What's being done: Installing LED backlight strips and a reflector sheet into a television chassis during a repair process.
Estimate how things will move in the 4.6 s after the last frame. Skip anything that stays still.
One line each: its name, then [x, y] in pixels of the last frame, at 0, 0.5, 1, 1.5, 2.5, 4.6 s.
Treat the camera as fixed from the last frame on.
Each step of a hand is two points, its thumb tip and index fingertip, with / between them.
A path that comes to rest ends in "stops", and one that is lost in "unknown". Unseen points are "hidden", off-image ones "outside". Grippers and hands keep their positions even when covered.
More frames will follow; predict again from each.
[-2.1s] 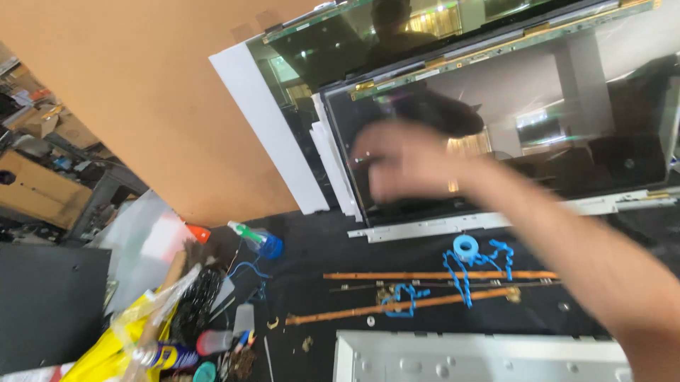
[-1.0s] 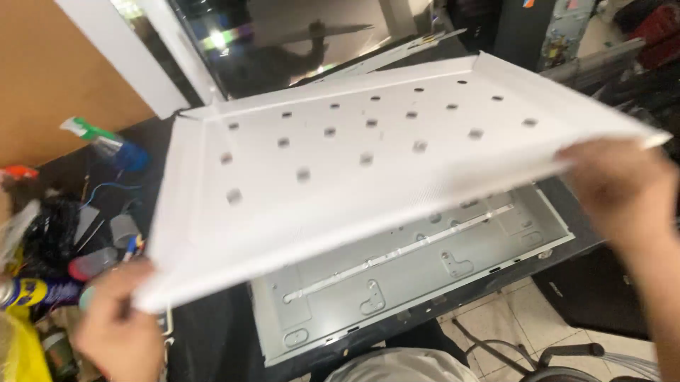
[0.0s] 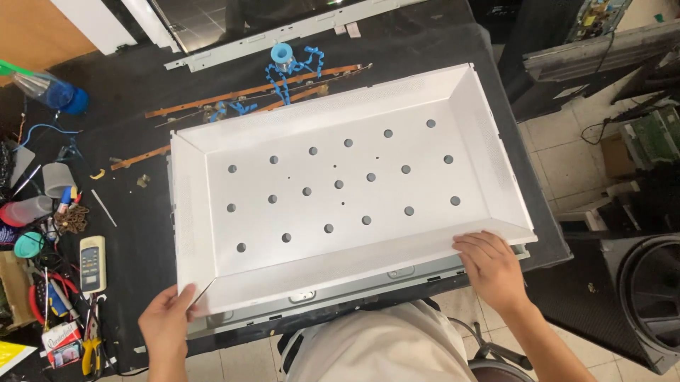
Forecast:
white perforated reflector sheet: [339, 186] [335, 200] [330, 201] [332, 203] stops
left hand: [190, 287]/[184, 286] [191, 307]/[185, 313] [189, 305]/[181, 311] [189, 309]/[182, 315] [192, 313]/[183, 321] [193, 309]/[189, 309]
right hand: [461, 251]/[453, 246] [460, 266]/[451, 261] [451, 270]/[444, 262] [455, 271]/[448, 266] [452, 273]/[446, 263] [506, 248]/[538, 217]

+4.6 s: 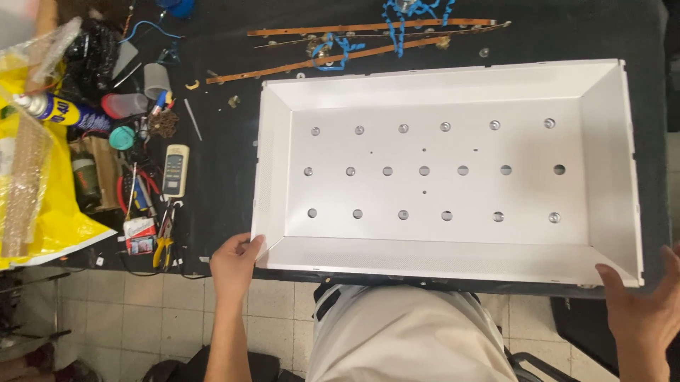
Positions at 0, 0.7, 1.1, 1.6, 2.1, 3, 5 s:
left hand: [260, 238]/[253, 237] [256, 239]/[250, 240] [253, 235]/[247, 236] [252, 231]/[247, 236] [254, 231]/[250, 236] [237, 222]/[235, 223] [302, 254]/[298, 275]
right hand: [603, 270]/[665, 249] [613, 257]/[641, 248] [618, 256]/[641, 243] [629, 246]/[635, 241] [630, 246]/[636, 243] [649, 249]/[646, 241] [671, 242]/[675, 236]

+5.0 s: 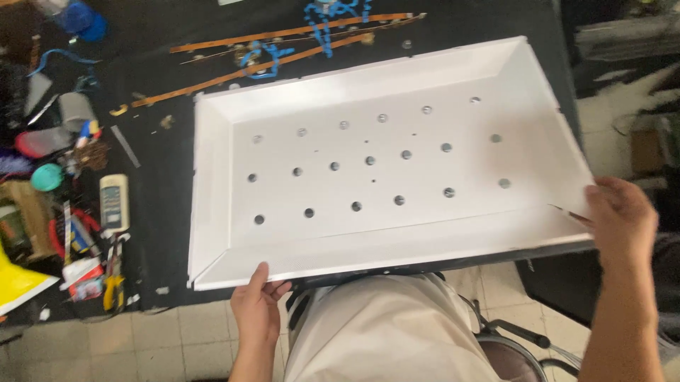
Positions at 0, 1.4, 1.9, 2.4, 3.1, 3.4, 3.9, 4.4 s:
white perforated reflector sheet: [370, 162] hidden hidden [417, 142] [374, 163] stops
right hand: [590, 190]/[593, 184] [488, 262]/[472, 234] unknown

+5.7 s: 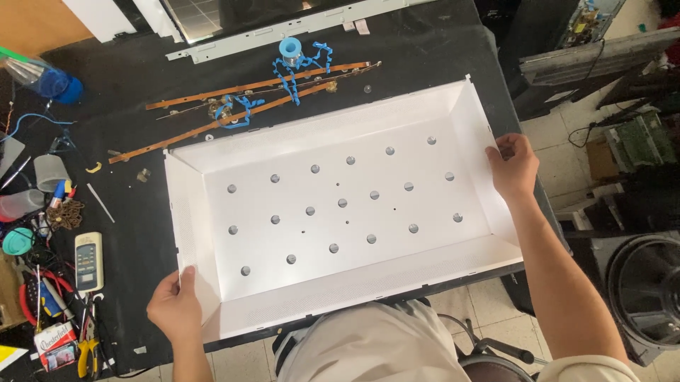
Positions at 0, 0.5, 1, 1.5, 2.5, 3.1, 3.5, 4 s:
right hand: [491, 149]/[498, 144] [496, 149]/[506, 145] [490, 148]/[498, 143] [490, 149]/[498, 145] [490, 150]/[498, 145] [490, 150]/[496, 146] [491, 149]/[498, 144] [503, 159]/[511, 147]

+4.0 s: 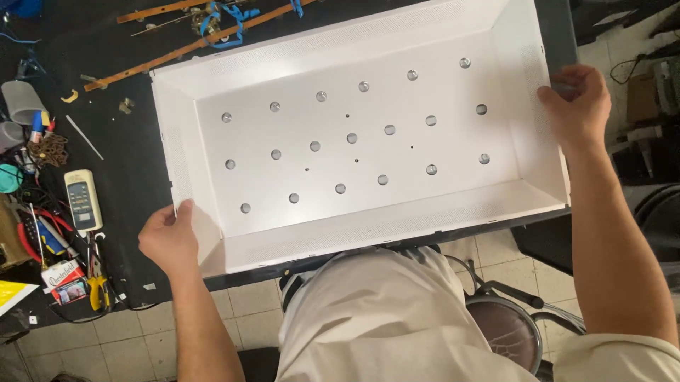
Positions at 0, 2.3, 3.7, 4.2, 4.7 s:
white perforated reflector sheet: [353, 138] outside [354, 147] [353, 142] [349, 146]
left hand: [187, 202]/[179, 210] [104, 199]/[102, 186] [199, 218]/[191, 220] [198, 213]/[160, 245] [197, 214]/[187, 217]
right hand: [547, 91]/[560, 74] outside unknown

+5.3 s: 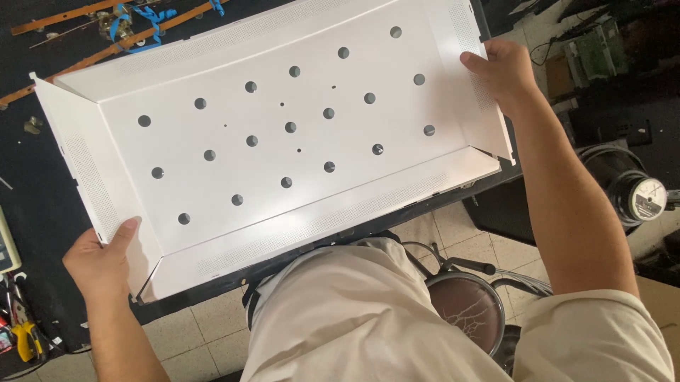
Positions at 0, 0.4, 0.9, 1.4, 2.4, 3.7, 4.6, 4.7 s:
white perforated reflector sheet: [290, 127] [292, 128] [293, 131] [292, 129] [294, 132] [284, 132] [241, 159] [241, 159]
left hand: [133, 221]/[119, 217] [134, 220]/[121, 217] [136, 220]/[123, 219] [133, 222]/[121, 223] [152, 230]/[135, 237] [139, 266]/[133, 266] [23, 226]/[48, 215] [17, 229]/[48, 219]
right hand: [464, 57]/[466, 62] [468, 54]/[471, 57] [459, 71]/[481, 81] [457, 67]/[466, 74] [397, 160]/[393, 147] [315, 243]/[301, 214] [313, 220]/[295, 210] [312, 219]/[296, 209]

